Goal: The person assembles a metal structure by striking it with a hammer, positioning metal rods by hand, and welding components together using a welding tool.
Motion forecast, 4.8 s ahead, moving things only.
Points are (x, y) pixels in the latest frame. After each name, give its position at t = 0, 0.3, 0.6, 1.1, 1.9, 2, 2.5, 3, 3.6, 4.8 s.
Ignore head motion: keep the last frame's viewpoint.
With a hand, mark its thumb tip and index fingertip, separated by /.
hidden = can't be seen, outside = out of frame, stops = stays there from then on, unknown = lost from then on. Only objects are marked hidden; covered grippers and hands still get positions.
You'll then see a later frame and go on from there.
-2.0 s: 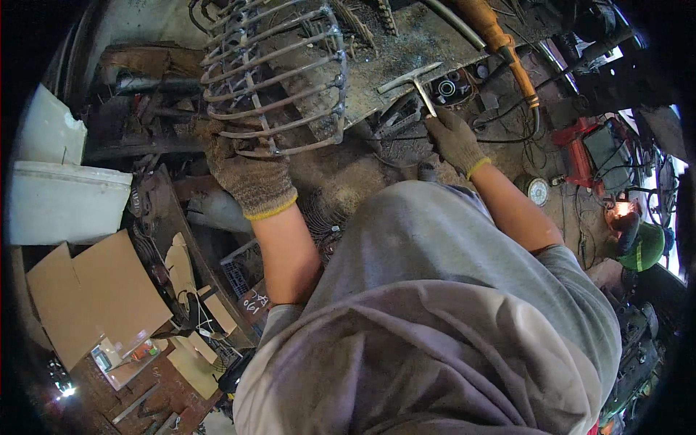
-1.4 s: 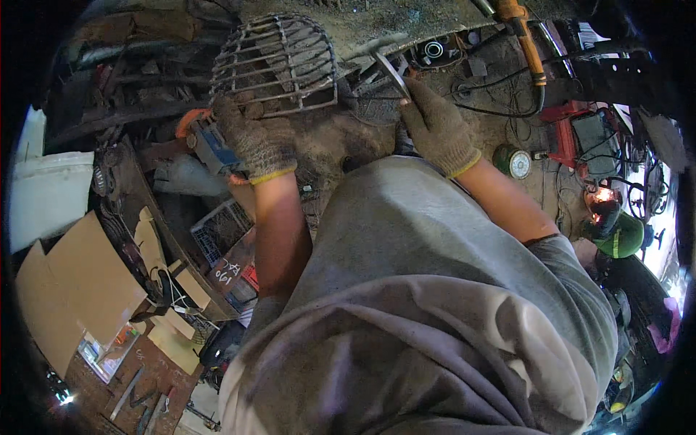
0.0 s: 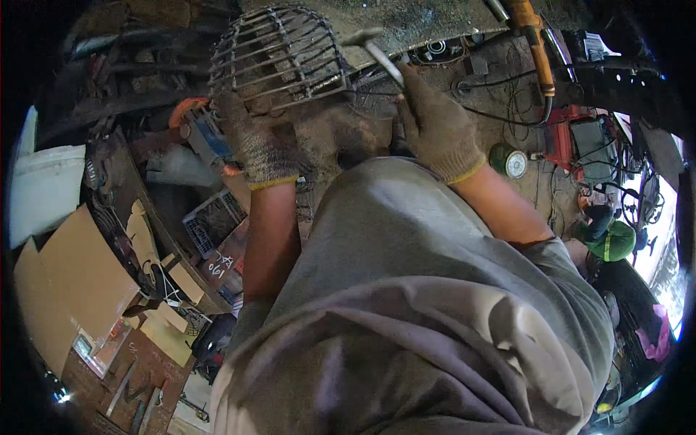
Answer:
welded metal rod grille: (277, 60) (279, 59) (250, 58) (225, 51) (237, 75) (235, 100) (193, 146) (204, 106) (200, 113) (211, 191)
steel chipping hammer: (378, 55) (403, 34) (434, 45) (428, 38) (421, 22) (429, 30) stops
left hand: (226, 99)/(246, 80) (221, 99)/(238, 80) (181, 106)/(203, 79) (146, 121)/(159, 87) (158, 166)/(161, 129) (164, 193)/(158, 164) (170, 245)/(162, 217) (150, 217)/(139, 190) (140, 229)/(132, 205) (177, 239)/(176, 213)
right hand: (402, 102)/(401, 68) (412, 79)/(416, 55) (439, 82)/(437, 74) (433, 74)/(434, 67) (437, 53)/(444, 39) (443, 47)/(452, 23) (435, 24)/outside (466, 62)/(467, 37) (449, 96)/(455, 70) (407, 148)/(403, 126)

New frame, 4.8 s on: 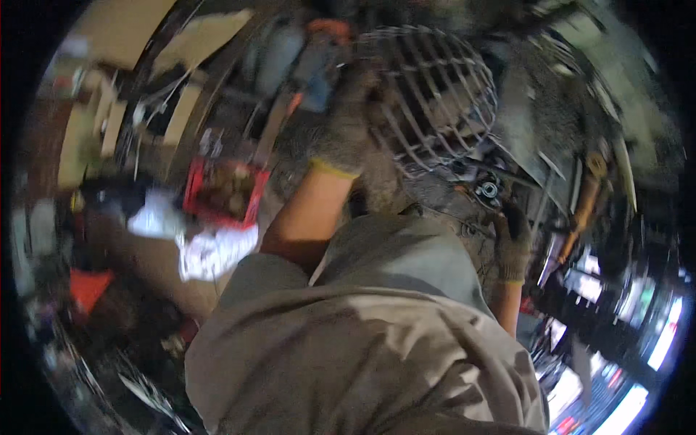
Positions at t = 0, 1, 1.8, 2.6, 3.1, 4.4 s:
welded metal rod grille: (430, 98) (318, 264) (283, 235) (283, 235) (283, 235) hidden
steel chipping hammer: (545, 187) hidden hidden hidden hidden (572, 191)
bent metal rod frame: hidden hidden hidden (287, 189) (282, 185) (460, 95)
left hand: (354, 70)/(375, 62) (318, 268)/(316, 264) (288, 263)/(280, 255) (296, 188)/(285, 183) (297, 194)/(275, 194) (450, 124)/(437, 103)
right hand: (498, 215)/(501, 204) (469, 217)/(463, 215) (450, 247)/(450, 244) (441, 264)/(443, 264) (428, 268)/(431, 268) (530, 202)/(542, 194)

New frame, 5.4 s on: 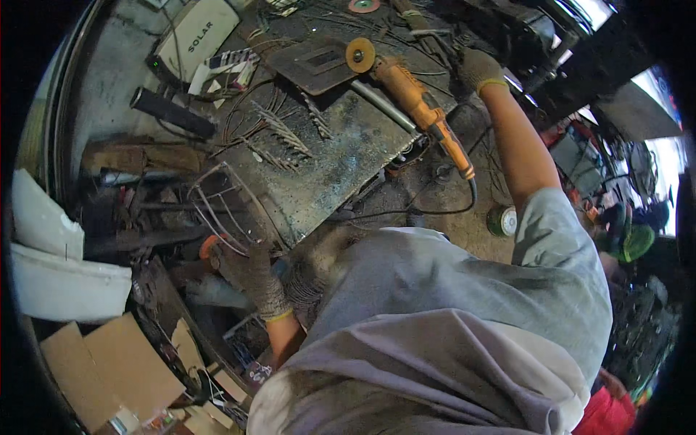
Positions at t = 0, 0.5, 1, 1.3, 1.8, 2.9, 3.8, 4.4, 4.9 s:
steel chipping hammer: (437, 34) (450, 71) stops
bent metal rod frame: (231, 210) (234, 217) (232, 215) (234, 212) (246, 198) (221, 208) (289, 142) (290, 154) (283, 156)
flat dark welding shield: (315, 63) (301, 57) (309, 6) outside (429, 21) (422, 24) stops
left hand: (252, 243)/(230, 238) (260, 245)/(235, 241) (254, 242)/(229, 241) (255, 241)/(236, 238) (260, 230)/(244, 232) (258, 234)/(235, 234) (328, 180)/(319, 163) (247, 154)/(239, 147) (222, 144)/(216, 134)
right hand: (451, 54)/(458, 49) (313, 90)/(313, 83) (326, 21)/(329, 10) outside (461, 12)/(464, 8) (341, 189)/(335, 155) (333, 178)/(346, 159) (336, 170)/(335, 159) (331, 145)/(322, 142)

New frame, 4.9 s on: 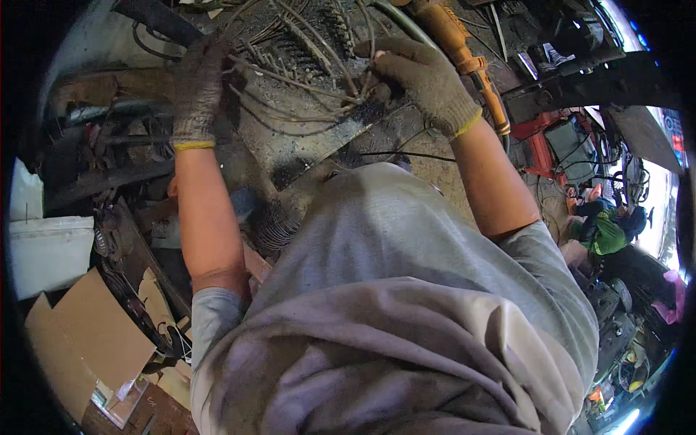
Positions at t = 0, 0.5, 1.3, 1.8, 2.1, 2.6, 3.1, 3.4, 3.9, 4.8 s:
bent metal rod frame: (302, 65) (295, 60) (304, 48) (304, 46) (306, 47) (301, 50) (305, 51) (305, 53) (307, 52) (310, 46)
left hand: (224, 45)/(216, 36) (214, 35)/(209, 33) (234, 46)/(228, 44) (242, 40)/(233, 38) (244, 38)/(236, 39) (244, 43)/(237, 40) (253, 57)/(241, 51) (251, 59)/(243, 53) (260, 71)/(242, 57) (335, 86)/(344, 63)
right hand: (376, 60)/(359, 56) (395, 41)/(374, 29) (360, 65)/(364, 48) (358, 59)/(365, 49) (357, 65)/(366, 55) (361, 62)/(370, 56) (365, 64)/(371, 59) (364, 66)/(369, 63) (370, 68)/(379, 52) (370, 91)/(366, 71)

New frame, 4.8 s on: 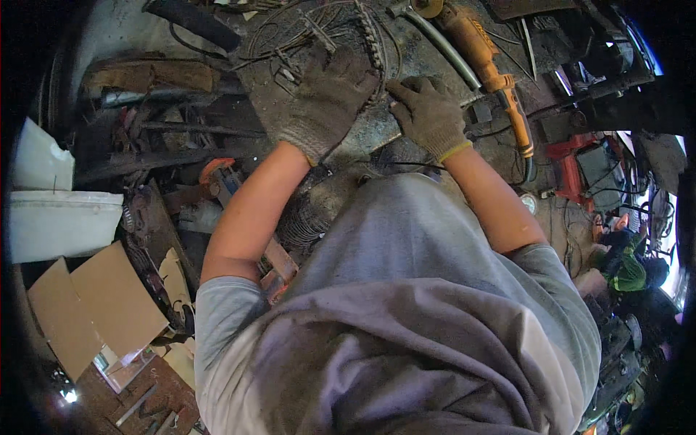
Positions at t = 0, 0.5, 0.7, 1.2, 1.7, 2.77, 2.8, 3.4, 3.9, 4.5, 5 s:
welding electrode holder: (620, 85) (620, 85) (620, 85) (620, 85) (620, 85) (620, 85) (620, 85) (620, 85) (613, 80) (623, 81) (648, 223)
left hand: (361, 98)/(371, 75) (358, 95)/(372, 78) (354, 90)/(366, 73) (275, 61)/(277, 61) (281, 57)/(277, 47) (334, 91)/(349, 67) (336, 90)/(350, 66) (327, 85)/(346, 63) (319, 94)/(333, 61) (334, 96)/(348, 69) (345, 96)/(358, 65)
right hand: (396, 105)/(393, 84) (388, 107)/(392, 83) (381, 109)/(389, 83) (379, 104)/(395, 91) (380, 103)/(398, 88) (371, 107)/(387, 84) (372, 107)/(387, 84) (382, 104)/(394, 80) (590, 75)/(603, 92) (610, 71)/(619, 100) (637, 227)/(642, 206)

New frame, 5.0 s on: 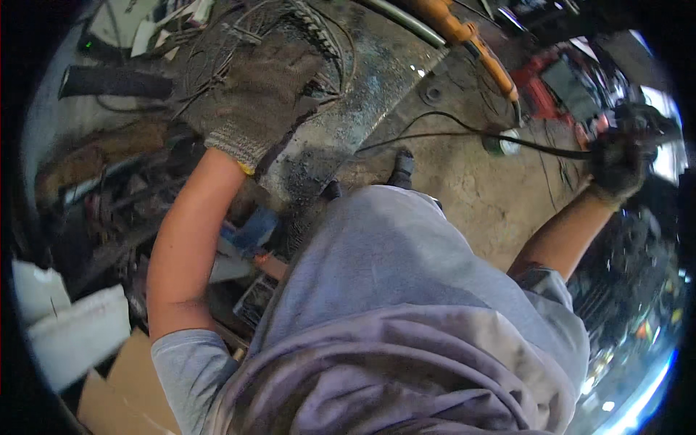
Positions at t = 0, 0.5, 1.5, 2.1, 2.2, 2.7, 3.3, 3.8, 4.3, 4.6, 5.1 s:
bent metal rod frame: (299, 52) (310, 52) (316, 65) (316, 67) (317, 68) hidden hidden hidden hidden hidden (322, 70)
welding electrode holder: (642, 136) (489, 197) (395, 149) (380, 150) (378, 150) hidden hidden hidden hidden (397, 157) (379, 149)
left hand: (310, 97)/(314, 58) (313, 87)/(324, 51) (318, 87)/(326, 45) stops
right hand: (633, 143)/(632, 121) (446, 211)/(464, 189) (370, 180)/(384, 175) (353, 181)/(376, 172) (352, 180)/(377, 172) (350, 182)/(373, 170) (345, 180)/(359, 167) (346, 179)/(359, 167) (357, 176)/(369, 162) (364, 179)/(379, 165) (352, 176)/(370, 168)

